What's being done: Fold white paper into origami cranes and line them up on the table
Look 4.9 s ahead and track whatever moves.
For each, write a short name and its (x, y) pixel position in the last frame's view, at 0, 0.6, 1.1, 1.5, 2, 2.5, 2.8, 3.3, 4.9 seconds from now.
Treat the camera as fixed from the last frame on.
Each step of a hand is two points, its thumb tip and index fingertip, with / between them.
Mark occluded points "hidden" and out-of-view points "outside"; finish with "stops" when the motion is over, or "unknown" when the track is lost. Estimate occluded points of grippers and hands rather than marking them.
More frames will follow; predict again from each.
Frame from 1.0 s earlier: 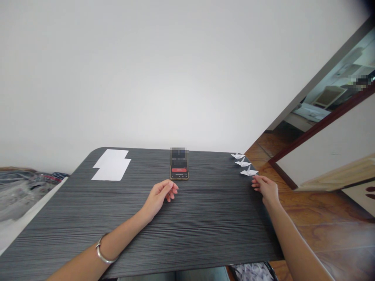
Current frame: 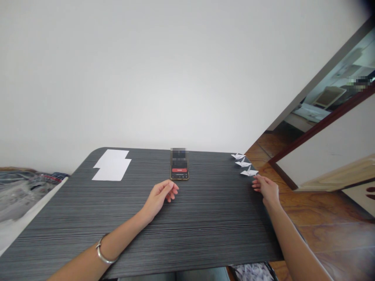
white square paper sheet: (113, 169) (113, 169) (113, 169) (107, 174) (110, 178) (111, 182) (112, 182) (114, 182) (139, 188)
white square paper sheet: (112, 157) (112, 157) (112, 157) (112, 157) (114, 167) (115, 176) stops
left hand: (175, 183)/(178, 190) (173, 183)/(176, 190) (159, 178)/(164, 177) (132, 178)/(123, 165) (121, 192)/(119, 190) (113, 198)/(121, 186) (118, 200)/(121, 190) (117, 198)/(116, 198) (141, 212)/(145, 204)
right hand: (256, 176)/(254, 178) (279, 182)/(278, 184) (198, 189)/(196, 191) (200, 199)/(198, 199) (202, 204)/(200, 204) (203, 206)/(200, 206) (202, 206)/(200, 206) (202, 206)/(201, 207) (200, 204)/(198, 207)

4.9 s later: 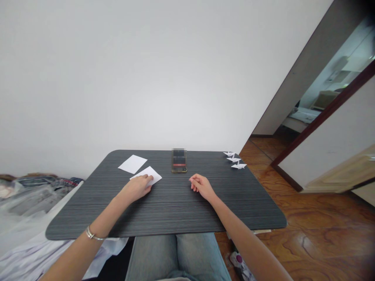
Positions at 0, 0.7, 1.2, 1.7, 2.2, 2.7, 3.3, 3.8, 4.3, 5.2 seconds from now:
white square paper sheet: (147, 176) (147, 172) (147, 173) (139, 169) (125, 167) (130, 156) (174, 170) (180, 164) (173, 165) (178, 166)
white square paper sheet: hidden hidden hidden (139, 173) (124, 171) stops
white square paper sheet: (133, 164) (133, 164) (133, 164) (131, 159) (127, 157) stops
left hand: (150, 186)/(152, 182) (152, 179)/(160, 169) (151, 180)/(159, 170) (142, 176)/(146, 170) (127, 172)/(133, 166) (130, 165)/(136, 156) (166, 178)/(180, 175) (166, 161)/(168, 153) (169, 164)/(167, 155) (172, 171)/(175, 168)
right hand: (191, 179)/(190, 182) (190, 179)/(191, 182) (189, 178)/(189, 181) (189, 178)/(189, 182) (190, 178)/(190, 182) (190, 178)/(190, 181) (187, 167)/(185, 173) (190, 166)/(189, 170) (187, 166)/(185, 171) (187, 172)/(185, 169)

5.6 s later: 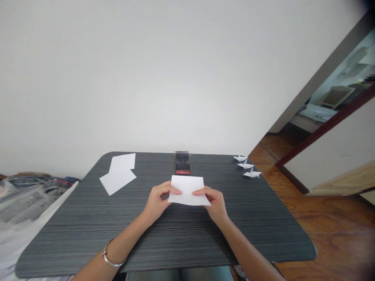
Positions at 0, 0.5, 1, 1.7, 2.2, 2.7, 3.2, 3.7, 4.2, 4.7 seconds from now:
white square paper sheet: (188, 190) (190, 188) (190, 189) (190, 189) (185, 191) (191, 185) (190, 180) (190, 184) (183, 193) (181, 195)
left hand: (180, 198)/(181, 196) (182, 196)/(184, 201) (182, 195)/(178, 188) (181, 194)/(182, 185) (171, 183)/(173, 182) (172, 185)/(177, 177) (174, 187)/(174, 189) (179, 192)/(178, 191) (179, 189)/(176, 192) (178, 189)/(177, 181)
right hand: (194, 200)/(194, 195) (200, 189)/(198, 197) (200, 187)/(201, 196) (201, 187)/(203, 197) (196, 195)/(197, 193) (204, 191)/(203, 191) (202, 189)/(203, 192) (202, 187)/(205, 194) (193, 194)/(198, 201) (191, 194)/(197, 199)

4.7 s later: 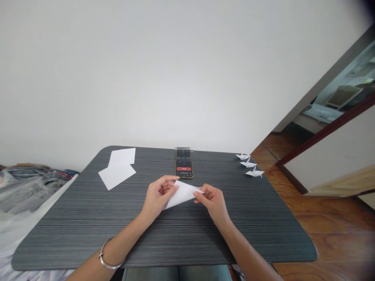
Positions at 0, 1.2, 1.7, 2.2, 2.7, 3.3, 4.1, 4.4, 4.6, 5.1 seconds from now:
white square paper sheet: (182, 193) (182, 197) (183, 197) (183, 196) (183, 194) (183, 194) (183, 195) (182, 195) (183, 197) (185, 202)
left hand: (179, 187)/(178, 179) (181, 189)/(180, 187) (181, 189)/(180, 186) (180, 188)/(179, 186) (179, 187)/(178, 185) (179, 187)/(178, 185) (179, 188)/(178, 186) (178, 187)/(176, 185) (179, 189)/(178, 187) (183, 194)/(184, 191)
right hand: (193, 193)/(199, 198) (199, 187)/(201, 194) (205, 185)/(205, 184) (200, 187)/(198, 192) (204, 184)/(199, 191) (208, 184)/(202, 190) (206, 183)/(203, 192) (212, 181)/(205, 187) (200, 187)/(197, 194) (200, 187)/(198, 192)

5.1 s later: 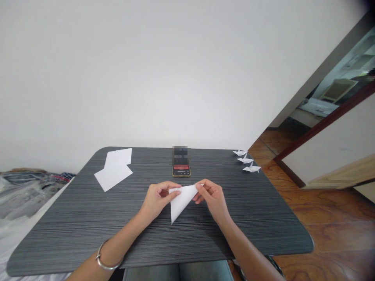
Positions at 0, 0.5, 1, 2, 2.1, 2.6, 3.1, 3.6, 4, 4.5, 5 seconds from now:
white square paper sheet: (181, 200) (184, 191) (179, 181) (176, 178) (175, 179) (173, 181) (171, 187) (172, 188) (173, 191) stops
left hand: (180, 192)/(181, 189) (180, 190)/(180, 183) (174, 184)/(173, 177) (174, 183)/(172, 175) (175, 184)/(173, 177) (172, 181)/(164, 173) (167, 177)/(162, 182) (170, 180)/(160, 169) (173, 184)/(176, 174) (175, 186)/(178, 178) (176, 188)/(180, 180)
right hand: (195, 184)/(194, 189) (186, 194)/(185, 197) (185, 197)/(183, 196) (195, 190)/(192, 190) (195, 189)/(193, 190) (192, 193)/(190, 195) (185, 202)/(183, 193) (185, 197)/(183, 197) (185, 196)/(182, 198) (190, 195)/(186, 187) (194, 193)/(190, 189)

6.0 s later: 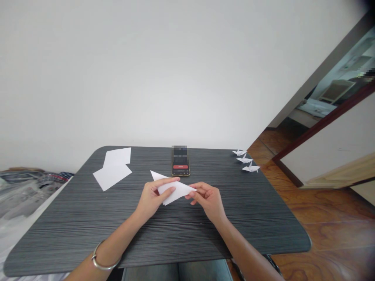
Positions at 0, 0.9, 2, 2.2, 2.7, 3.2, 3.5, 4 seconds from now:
left hand: (175, 188)/(178, 180) (174, 187)/(178, 180) (174, 186)/(177, 179) (174, 186)/(176, 178) (176, 188)/(180, 181) (177, 190)/(181, 180) (172, 184)/(174, 175) (165, 177)/(165, 173)
right hand: (189, 192)/(188, 189) (190, 189)/(188, 190) (192, 187)/(189, 192) (193, 186)/(189, 192) (189, 189)/(186, 193) (187, 191)/(184, 195) (187, 193)/(182, 196) (187, 195)/(182, 200)

